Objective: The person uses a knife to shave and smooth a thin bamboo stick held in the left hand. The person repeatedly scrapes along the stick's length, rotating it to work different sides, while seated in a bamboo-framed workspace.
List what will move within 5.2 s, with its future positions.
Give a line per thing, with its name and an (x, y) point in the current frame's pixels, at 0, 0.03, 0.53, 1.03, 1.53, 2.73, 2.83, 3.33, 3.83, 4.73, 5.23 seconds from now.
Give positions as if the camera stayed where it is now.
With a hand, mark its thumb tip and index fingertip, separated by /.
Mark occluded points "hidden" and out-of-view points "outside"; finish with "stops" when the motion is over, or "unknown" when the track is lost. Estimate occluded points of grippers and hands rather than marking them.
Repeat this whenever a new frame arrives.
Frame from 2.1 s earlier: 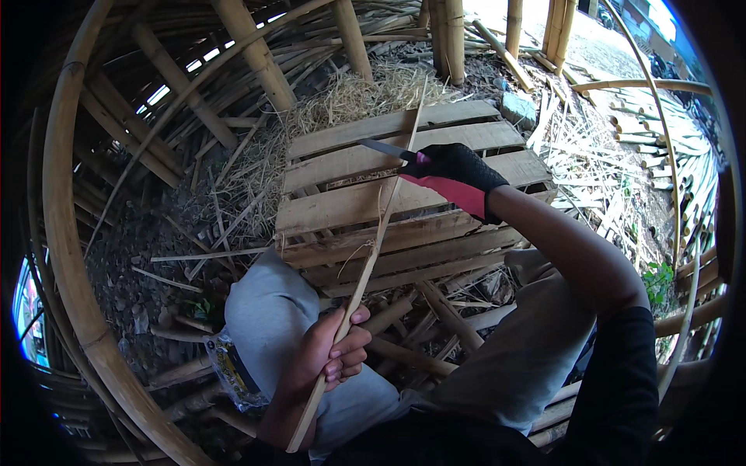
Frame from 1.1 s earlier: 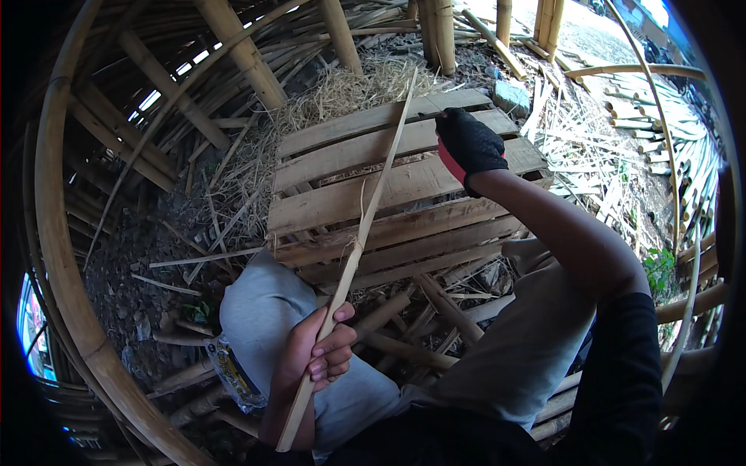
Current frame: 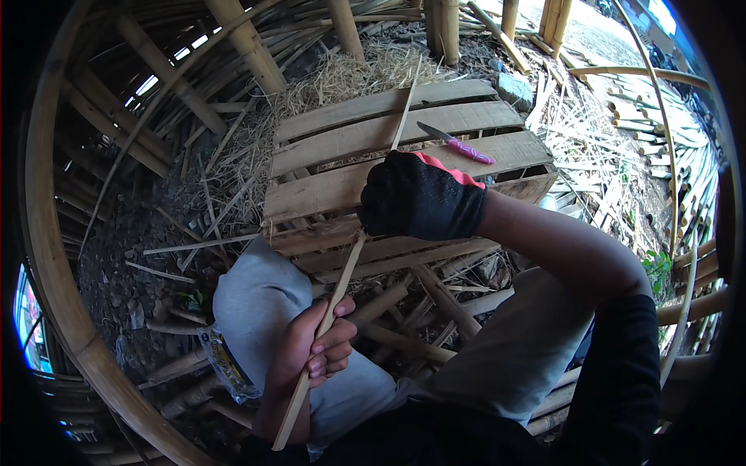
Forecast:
left hand: (330, 296)/(339, 316) (329, 296)/(339, 315) (329, 289)/(343, 312) (337, 287)/(351, 316) (349, 282)/(364, 307) (346, 278)/(360, 304) (349, 280)/(362, 307) (341, 274)/(358, 300) (350, 268)/(367, 297) (333, 279)/(347, 303) (328, 289)/(345, 314)
right hand: (381, 219)/(380, 207) (382, 219)/(382, 207) (377, 252)/(381, 237) (357, 241)/(378, 239) (349, 217)/(314, 174) (391, 220)/(399, 214) (388, 224)/(398, 216) (368, 219)/(379, 209) (389, 135)/(406, 139) (472, 15)/(456, 40) (448, 150)/(464, 147)

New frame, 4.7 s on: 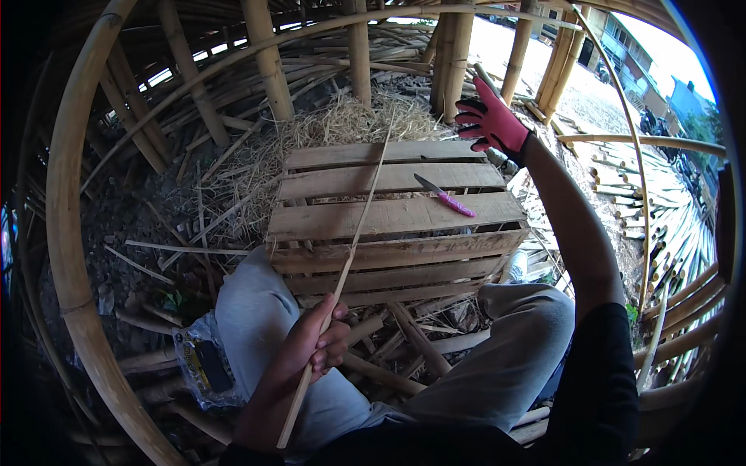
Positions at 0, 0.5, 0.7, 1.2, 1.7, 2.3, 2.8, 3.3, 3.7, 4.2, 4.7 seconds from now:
thin bamboo stick: (350, 259) (347, 262) (342, 265) (343, 268) (347, 279) (345, 277) (351, 277) (340, 274) (327, 280) (335, 277) (343, 269)
pink-handled knife: (443, 196) (441, 193) (443, 188) (378, 207) (363, 249) (378, 221) (385, 223) (371, 201) (339, 217) (329, 246) (361, 230)
left hand: (330, 295)/(339, 318) (325, 303)/(337, 327) (319, 302)/(334, 325) (313, 303)/(330, 331) (315, 313)/(323, 337) (312, 310)/(323, 333) (317, 309)/(330, 334) (293, 318)/(304, 347) (279, 320)/(304, 354) (302, 303)/(324, 306) (310, 300)/(331, 308)
right hand: (477, 89)/(458, 108) (436, 202)/(449, 201) (445, 193)/(451, 197) (388, 215)/(392, 229) (375, 241)/(390, 260) (374, 217)/(387, 252) (376, 229)/(383, 260) (375, 217)/(362, 205) (342, 234)/(336, 223) (341, 258)/(331, 243) (375, 244)/(367, 233)

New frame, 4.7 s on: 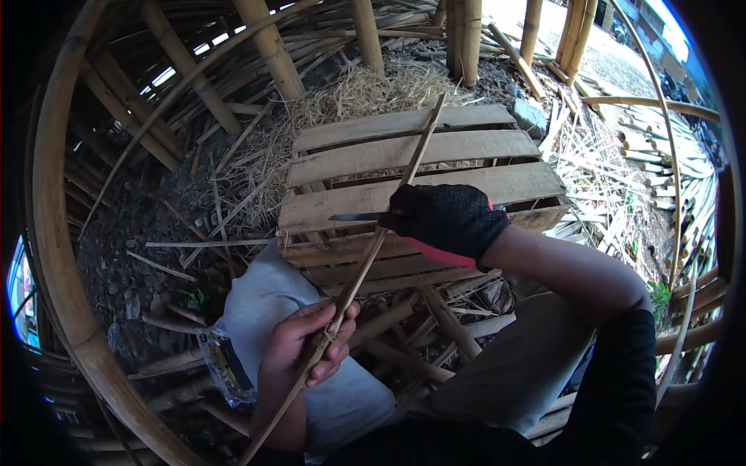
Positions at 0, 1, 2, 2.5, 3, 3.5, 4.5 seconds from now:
thin bamboo stick: (364, 266) (368, 279) (347, 282) (361, 287) (368, 285) stops
pink-handled knife: (382, 217) (383, 269) (409, 244) (371, 284) (381, 279) (375, 297) (392, 237)
left hand: (327, 303)/(351, 311) (346, 297)/(364, 312) (324, 313)/(337, 323) (334, 322)/(347, 336) (334, 321)/(348, 337) (332, 321)/(348, 337) (328, 323)/(344, 341)
right hand: (400, 230)/(391, 217) (387, 261)/(379, 239) (406, 236)/(410, 212) (382, 281)/(395, 267) (391, 290)/(392, 277) (391, 297)/(406, 282) (406, 250)/(410, 238)

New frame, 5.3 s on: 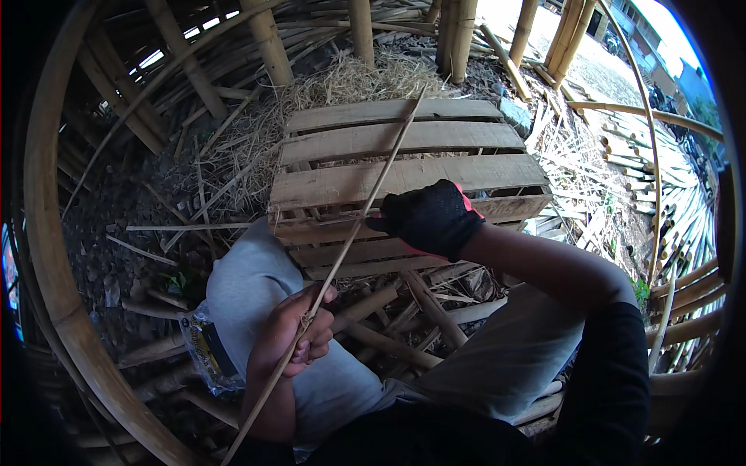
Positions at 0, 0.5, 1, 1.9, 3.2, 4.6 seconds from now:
thin bamboo stick: (342, 256) (350, 257) (350, 255) (363, 247) (385, 250) (372, 245)
pink-handled knife: (372, 214) (388, 194) (359, 250) (367, 252) (361, 239) (399, 208)
left hand: (315, 289)/(328, 302) (321, 293)/(336, 307) (316, 298)/(329, 313) (312, 307)/(327, 323) (324, 296)/(345, 322) (330, 293)/(344, 309)
right hand: (377, 238)/(393, 231) (396, 200)/(400, 195) (370, 249)/(365, 229) (378, 258)/(398, 241) (365, 251)/(385, 229) (407, 221)/(409, 213)

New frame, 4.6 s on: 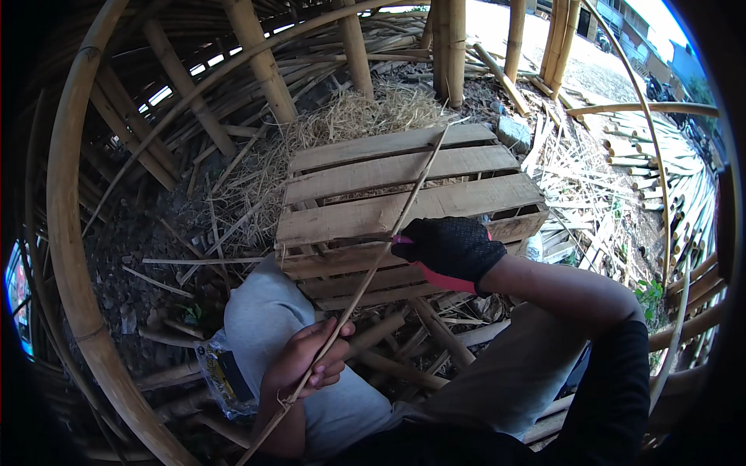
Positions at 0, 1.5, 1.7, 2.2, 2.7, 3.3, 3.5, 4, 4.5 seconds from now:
thin bamboo stick: (369, 275) (369, 282) (365, 281) (365, 284) (353, 283) (354, 284) (364, 280) (367, 286) (370, 283)
pink-handled knife: (394, 239) (394, 253) (420, 202) (387, 259) (390, 225) (392, 229) (393, 232) (381, 271) (420, 195)
left hand: (332, 320)/(345, 334) (328, 326)/(342, 343) (325, 328)/(339, 344) (322, 334)/(333, 347) (321, 331)/(323, 342) (318, 332)/(322, 344) (323, 330)/(332, 345) (324, 330)/(336, 353) (326, 328)/(339, 352)
right hand: (402, 251)/(405, 243) (414, 234)/(413, 231) (429, 209)/(423, 205) (397, 265)/(393, 256) (402, 242)/(401, 237) (405, 238)/(391, 229) (408, 242)/(394, 235) (393, 271)/(400, 263) (433, 205)/(420, 200)

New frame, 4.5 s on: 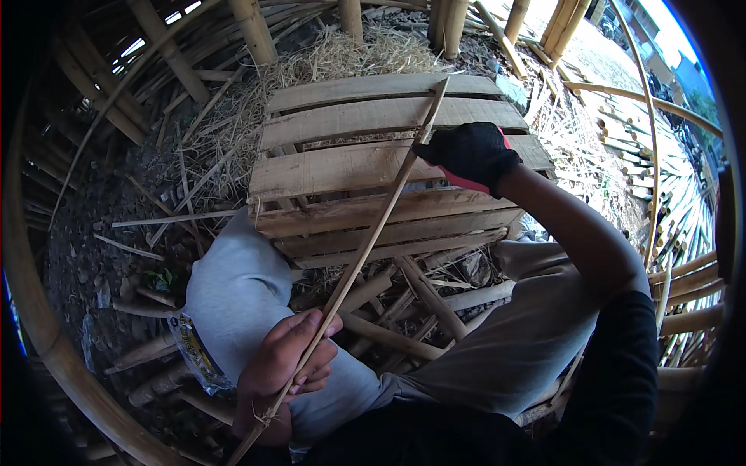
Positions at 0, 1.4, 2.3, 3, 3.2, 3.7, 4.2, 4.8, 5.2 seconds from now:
thin bamboo stick: (365, 250) (348, 240) (325, 222) (334, 224) (328, 225) (329, 225) (359, 241) (361, 251) (363, 250)
pink-handled knife: (420, 146) (450, 92) (433, 131) (453, 120) (420, 165) (432, 150) (357, 261) (375, 222) (386, 222)
left hand: (313, 308)/(329, 336) (292, 308)/(309, 332) (270, 301)/(280, 317) (276, 302)/(286, 316) (277, 301)/(284, 315) (276, 303)/(284, 315) (311, 303)/(325, 321) (318, 304)/(332, 329) (317, 302)/(331, 327)
right hand: (435, 158)/(419, 152) (458, 105)/(459, 107) (450, 145)/(438, 125) (460, 132)/(458, 125) (430, 167)/(419, 155) (446, 158)/(436, 145) (381, 267)/(366, 248) (382, 214)/(402, 217) (399, 178)/(415, 182)

